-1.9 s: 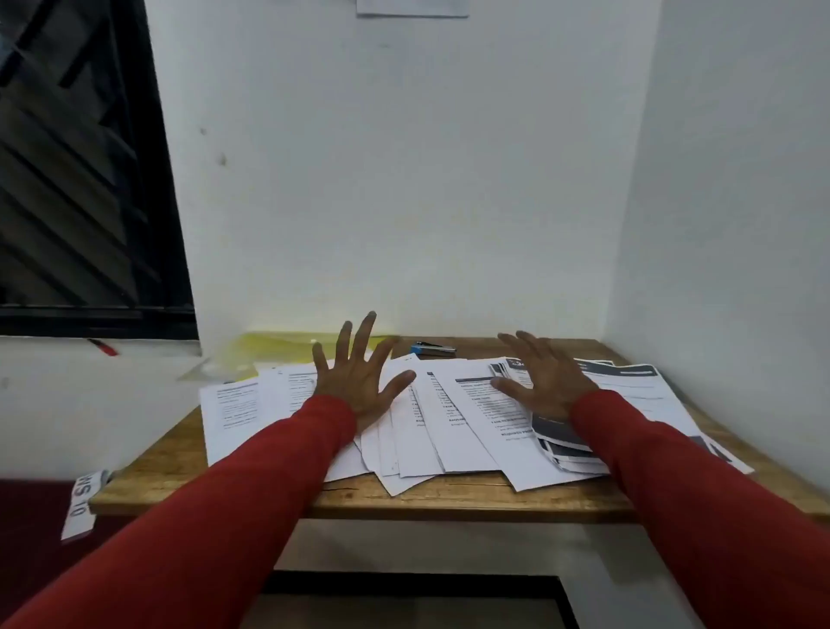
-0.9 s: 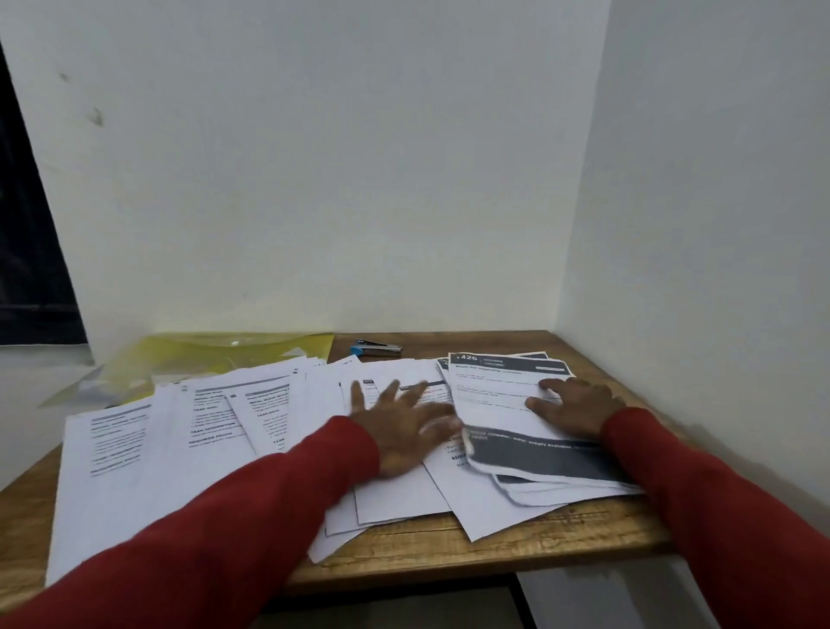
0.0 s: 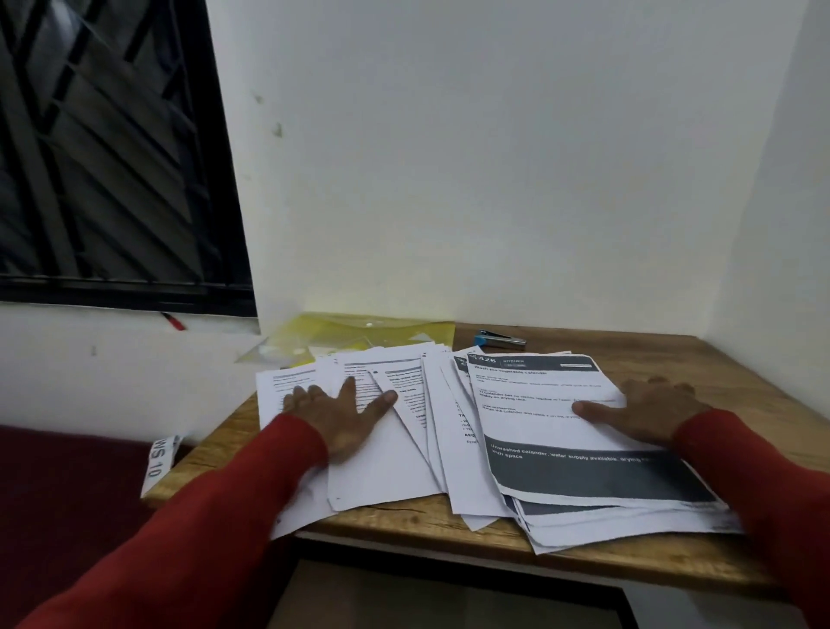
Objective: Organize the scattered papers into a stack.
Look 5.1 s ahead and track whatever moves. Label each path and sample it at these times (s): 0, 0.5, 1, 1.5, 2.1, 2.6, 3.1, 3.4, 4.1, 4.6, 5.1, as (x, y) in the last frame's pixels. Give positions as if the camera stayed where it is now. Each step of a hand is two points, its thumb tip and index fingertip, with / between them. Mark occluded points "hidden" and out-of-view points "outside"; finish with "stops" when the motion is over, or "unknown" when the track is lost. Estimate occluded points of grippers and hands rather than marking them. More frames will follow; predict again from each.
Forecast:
stack of printed papers: (434, 434) (482, 439) (474, 438) (463, 436) (494, 335) (563, 299) (558, 294) (547, 303) (543, 307) stops
1426 colander sheet: (564, 428) (495, 422) (477, 421) (467, 423) (505, 311) (583, 292) (576, 288) (569, 297) (570, 293) (578, 289) (570, 300)
left hand: (396, 398)/(354, 375) (404, 386)/(365, 364) (392, 375)/(348, 355) (405, 383)/(371, 366) (443, 299)/(424, 251) (513, 254)/(475, 207) (509, 281)/(485, 258) (498, 267)/(470, 249) (501, 250)/(474, 227) (513, 240)/(484, 216) (518, 243)/(484, 226)
right hand: (564, 399)/(607, 390) (528, 394)/(571, 414) (526, 389)/(554, 364) (487, 413)/(507, 354) (551, 326)/(556, 296) (629, 270)/(670, 225) (606, 296)/(635, 263) (603, 293)/(642, 248) (559, 193)/(609, 92) (553, 177)/(567, 107) (649, 232)/(647, 218)

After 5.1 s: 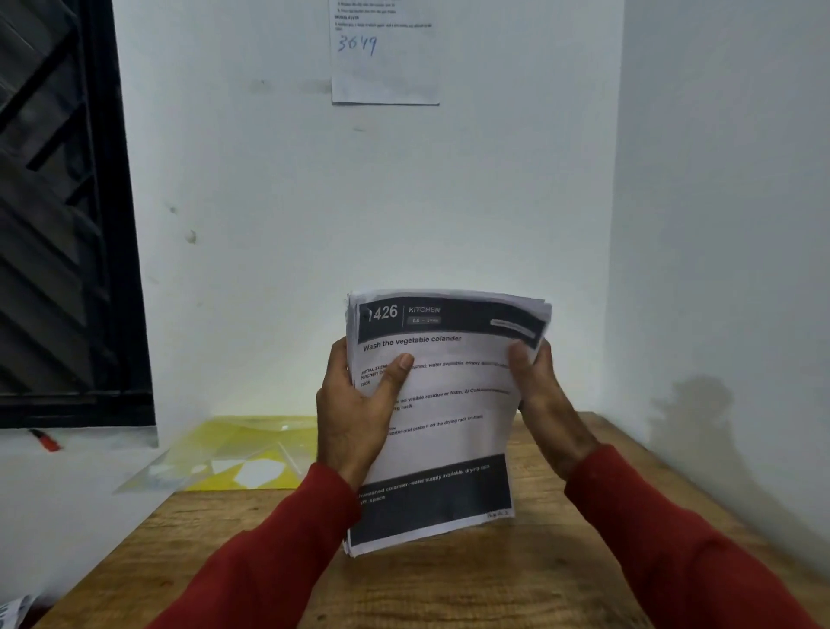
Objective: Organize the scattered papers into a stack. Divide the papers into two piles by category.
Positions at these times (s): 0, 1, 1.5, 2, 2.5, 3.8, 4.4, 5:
stack of printed papers: (434, 418) (445, 394) (405, 380) (394, 413) (385, 406) (363, 409) (369, 404) (388, 419)
1426 colander sheet: (438, 418) (436, 401) (398, 385) (394, 419) (392, 421) (525, 453) (503, 496) (503, 496)
2946 sheet with wide dark bands: hidden hidden hidden hidden hidden (363, 409) (370, 404) (390, 420)
left hand: (405, 354)/(376, 338) (397, 391)/(396, 384) (365, 390)/(370, 385) (361, 428)/(364, 421) (352, 425)/(356, 416) (322, 416)/(328, 412) (326, 415)/(333, 409) (343, 424)/(348, 418)
right hand: (510, 343)/(514, 325) (485, 418)/(485, 398) (455, 395)/(445, 382) (453, 422)/(439, 413) (455, 409)/(436, 410) (579, 439)/(581, 431) (541, 402)/(549, 403) (455, 430)/(468, 433)

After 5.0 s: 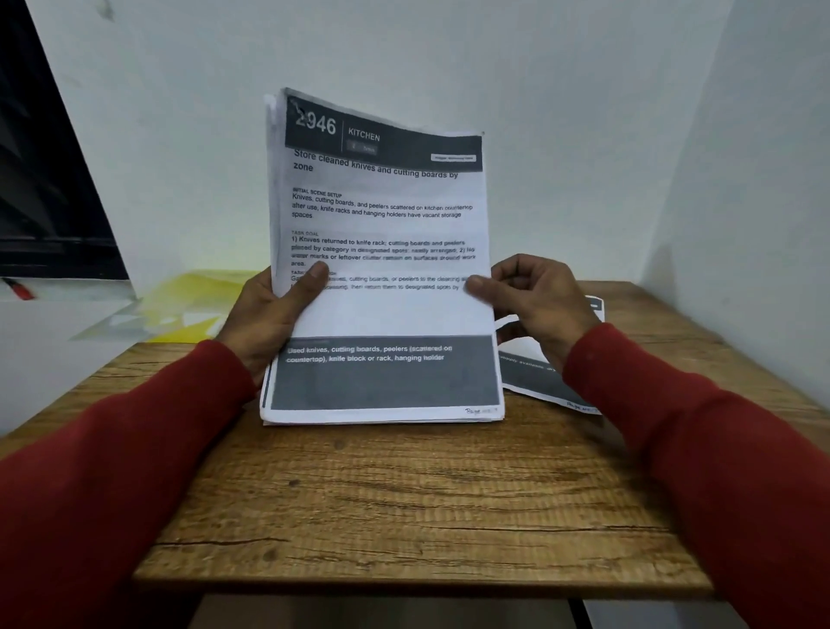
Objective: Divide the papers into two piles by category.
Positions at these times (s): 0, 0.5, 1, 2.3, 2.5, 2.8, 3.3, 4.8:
stack of printed papers: (383, 266) (372, 258) (367, 271) (375, 257) (375, 263) (377, 271) (350, 259) (364, 292)
2946 sheet with wide dark bands: (385, 266) (554, 204) (542, 208) (504, 231) (505, 224) (504, 234) (607, 150) (520, 205)
2946 sheet with white margins: hidden (382, 251) (377, 264) (382, 250) (386, 257) (388, 264) (359, 250) (464, 108)
left hand: (321, 267)/(331, 263) (311, 259)/(322, 258) (310, 266)/(318, 261) (314, 266)/(329, 267) (318, 270)/(334, 274) (322, 275)/(335, 281) (296, 263)/(309, 263) (317, 273)/(325, 273)
right hand: (470, 282)/(487, 287) (596, 247)/(599, 263) (590, 249)/(583, 244) (498, 273)/(497, 261) (493, 273)/(491, 259) (498, 272)/(495, 257) (644, 228)/(638, 221) (555, 270)/(552, 257)

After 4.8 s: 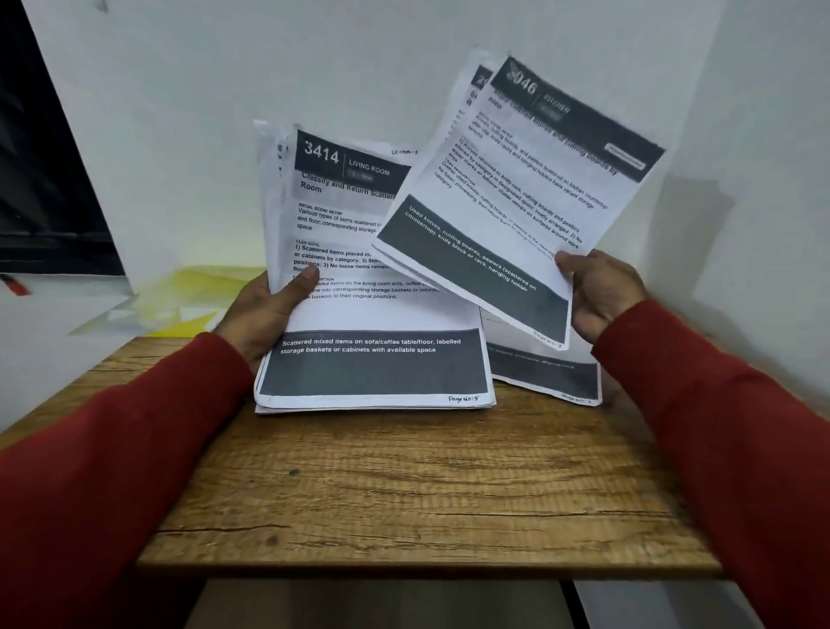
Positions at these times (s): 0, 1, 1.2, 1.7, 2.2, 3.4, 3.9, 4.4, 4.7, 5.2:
stack of printed papers: (363, 285) (375, 328) (376, 356) (332, 338) (302, 415) (266, 442) stops
2946 sheet with wide dark bands: (516, 201) (471, 218) (459, 226) (466, 275) (432, 279) (290, 238) (285, 229) (317, 252) (333, 270) (336, 276)
2946 sheet with white margins: (460, 104) (410, 95) (374, 129) (394, 200) (337, 235) hidden hidden hidden hidden hidden
3414 living room sheet: (367, 279) (383, 321) (384, 348) (345, 319) (325, 390) (335, 383) (438, 259) (447, 275) (447, 284) (434, 231)
left hand: (316, 268)/(324, 268) (345, 300)/(349, 285) (340, 301)/(338, 287) (303, 303)/(307, 295) (270, 376)/(235, 312) (238, 272)/(242, 252) (238, 268)/(243, 257) (257, 267)/(271, 256) (269, 274)/(285, 265) (274, 278)/(281, 260)
right hand: (550, 265)/(547, 252) (497, 274)/(495, 267) (507, 270)/(506, 260) (510, 296)/(499, 282) (486, 299)/(475, 285) (402, 346)/(415, 324) (496, 253)/(493, 248) (459, 266)/(453, 257) (446, 268)/(442, 259) (439, 268)/(417, 267)

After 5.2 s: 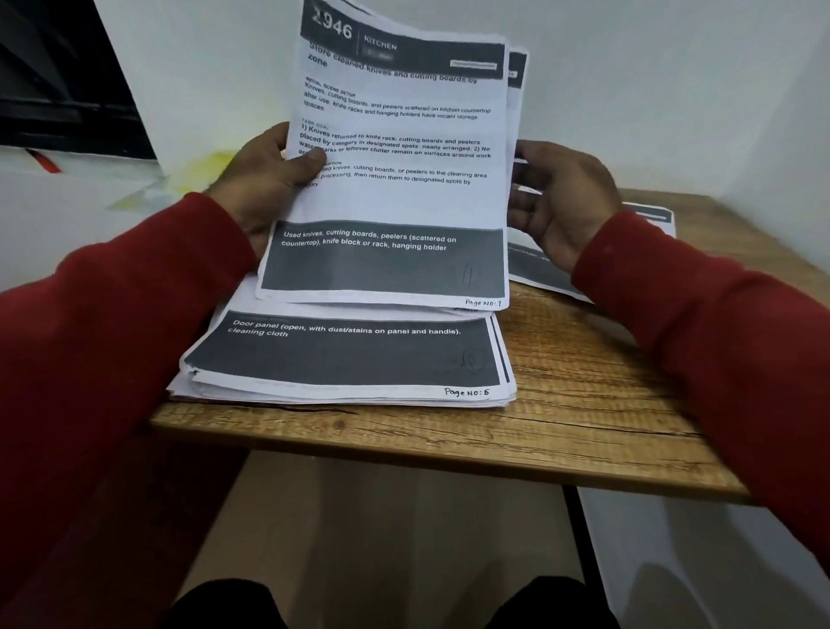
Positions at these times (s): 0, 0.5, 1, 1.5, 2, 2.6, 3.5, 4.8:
2946 sheet with wide dark bands: (392, 162) (375, 143) (373, 140) (369, 123) (368, 115) (387, 132) (376, 121) (381, 122)
3414 living room sheet: (515, 110) (479, 92) (479, 75) hidden hidden hidden hidden hidden
door panel task sheet: (353, 337) (353, 337) (414, 309) (452, 291) (457, 289) (411, 296) (393, 288) (395, 288)
throw pillows task sheet: hidden hidden (343, 343) (343, 343) (343, 343) (343, 343) (343, 343) (533, 173)
left hand: (324, 158)/(331, 138) (300, 145)/(307, 123) (297, 139)/(304, 116) (292, 129)/(295, 103) (291, 124)/(293, 96) (313, 140)/(314, 111) (297, 122)/(290, 89) (299, 128)/(295, 93)
right hand: (518, 158)/(491, 155) (449, 255)/(440, 221) (487, 223)/(485, 212) (502, 158)/(508, 151) (505, 141)/(512, 134) (513, 142)/(500, 138) (450, 250)/(442, 220) (533, 142)/(523, 132)

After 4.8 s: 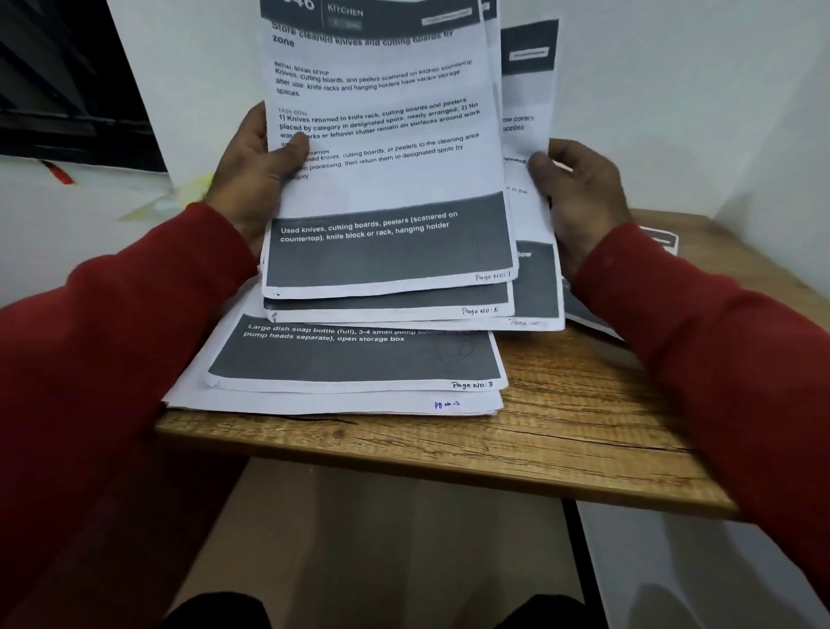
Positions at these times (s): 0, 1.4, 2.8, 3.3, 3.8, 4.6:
1426 colander sheet: (590, 309) (590, 309) (590, 309) (590, 309) (603, 250) (653, 51)
2946 sheet with wide dark bands: (385, 143) (372, 132) (417, 30) (404, 156) (383, 167) (376, 156)
door panel task sheet: (396, 302) (399, 283) (407, 277) (458, 329) (445, 315) (444, 310)
dish soap task sheet: (357, 350) (513, 158) hidden hidden hidden hidden
left hand: (307, 148)/(304, 115) (292, 146)/(295, 116) (318, 67)/(290, 45) (351, 160)/(343, 136) (340, 168)/(338, 152) (336, 161)/(331, 142)
right hand: (531, 164)/(521, 155) (520, 182)/(516, 167) (508, 121)/(515, 86) (573, 181)/(589, 208) (634, 230)/(677, 199) (665, 80)/(668, 60)

